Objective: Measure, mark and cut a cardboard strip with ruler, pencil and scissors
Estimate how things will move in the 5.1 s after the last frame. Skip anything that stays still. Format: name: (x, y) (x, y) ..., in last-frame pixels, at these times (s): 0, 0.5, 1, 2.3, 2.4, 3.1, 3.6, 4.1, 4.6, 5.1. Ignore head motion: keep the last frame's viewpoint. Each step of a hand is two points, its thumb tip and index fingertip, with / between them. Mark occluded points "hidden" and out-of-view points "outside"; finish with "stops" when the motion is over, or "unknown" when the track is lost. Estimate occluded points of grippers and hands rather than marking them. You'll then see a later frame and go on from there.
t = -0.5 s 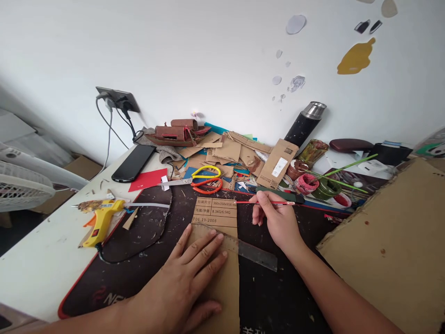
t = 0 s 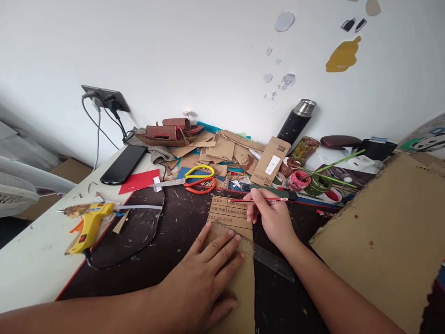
red pencil: (259, 200) (258, 200) (243, 214) (240, 217) (240, 217) (241, 216) (241, 214) (263, 202) (262, 200) (266, 200)
clear plastic ruler: (250, 249) (243, 244) (239, 244) (240, 245) (240, 245) (240, 244) (241, 245) (244, 234) (243, 232) (242, 229)
left hand: (231, 296)/(245, 258) (235, 288)/(238, 253) (237, 287)/(241, 256) (236, 286)/(242, 257) (236, 285)/(241, 256) (237, 284)/(241, 257) (237, 286)/(242, 257) (226, 274)/(238, 246) (233, 279)/(235, 244) (232, 277)/(235, 242)
right hand: (251, 187)/(246, 202) (254, 187)/(247, 203) (233, 203)/(227, 217) (226, 208)/(222, 221) (226, 208)/(222, 222) (228, 207)/(223, 220) (228, 207)/(222, 220) (255, 189)/(248, 201) stops

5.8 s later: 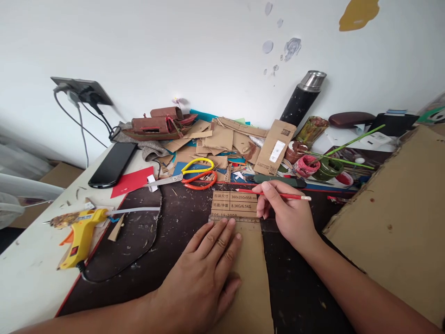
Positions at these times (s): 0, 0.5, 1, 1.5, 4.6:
left hand: (240, 274)/(244, 238) (240, 276)/(245, 241) (239, 277)/(245, 241) (241, 275)/(246, 241) (215, 323)/(240, 295)
right hand: (263, 181)/(254, 194) (261, 181)/(254, 195) (261, 181)/(254, 195) (260, 182)/(252, 196) (253, 189)/(247, 202)

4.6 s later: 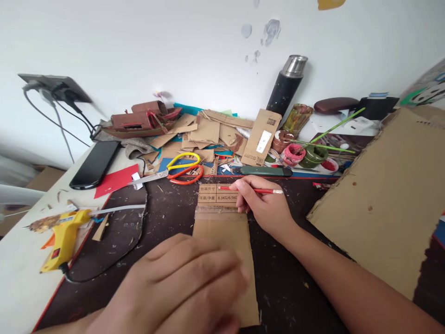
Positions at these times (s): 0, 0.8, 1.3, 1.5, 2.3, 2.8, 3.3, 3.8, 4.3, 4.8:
left hand: (199, 311)/(223, 283) (226, 254)/(226, 223) stops

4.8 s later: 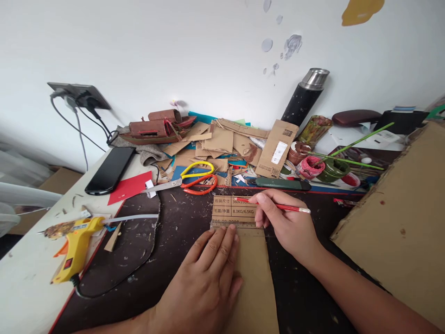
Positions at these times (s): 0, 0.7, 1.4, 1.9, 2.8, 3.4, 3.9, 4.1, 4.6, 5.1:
red pencil: (273, 205) (266, 214) (264, 218) (264, 217) (273, 208) (267, 217) (266, 216) (266, 217) (262, 217) (261, 217)
right hand: (256, 193)/(249, 205) (251, 200)/(246, 220) (248, 203)/(244, 224) (248, 203)/(244, 223) (261, 195)/(248, 208) (249, 204)/(243, 223) (248, 203)/(242, 222) (248, 203)/(242, 221) (244, 204)/(241, 223) (244, 203)/(241, 225)

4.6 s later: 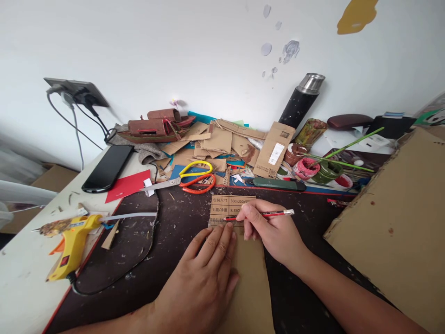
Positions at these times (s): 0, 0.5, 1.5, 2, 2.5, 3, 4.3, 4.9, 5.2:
red pencil: (259, 215) (258, 215) (258, 215) (258, 216) (258, 216) (258, 216) (278, 200) stops
right hand: (242, 203)/(238, 221) (241, 202)/(238, 223) (241, 201)/(238, 223) (240, 202)/(238, 224) (241, 202)/(237, 223) (240, 201)/(237, 223) (265, 184)/(256, 203) (264, 184)/(256, 204) (260, 186)/(255, 206)

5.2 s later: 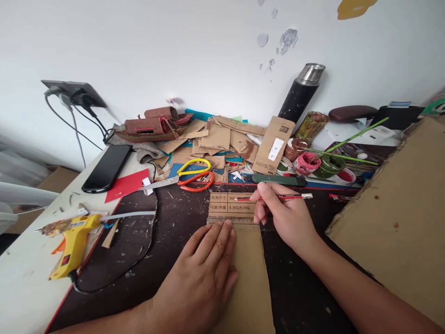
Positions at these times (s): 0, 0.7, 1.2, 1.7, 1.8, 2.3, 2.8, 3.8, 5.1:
red pencil: (273, 198) (273, 199) (274, 200) (268, 202) (270, 202) (275, 200) (269, 200) (259, 212) (260, 212)
right hand: (258, 182)/(253, 202) (259, 181)/(252, 202) (259, 184)/(254, 206) (254, 186)/(243, 204) (255, 186)/(248, 208) (259, 183)/(258, 211) (254, 186)/(245, 205) (238, 203)/(236, 220) (238, 201)/(237, 220)

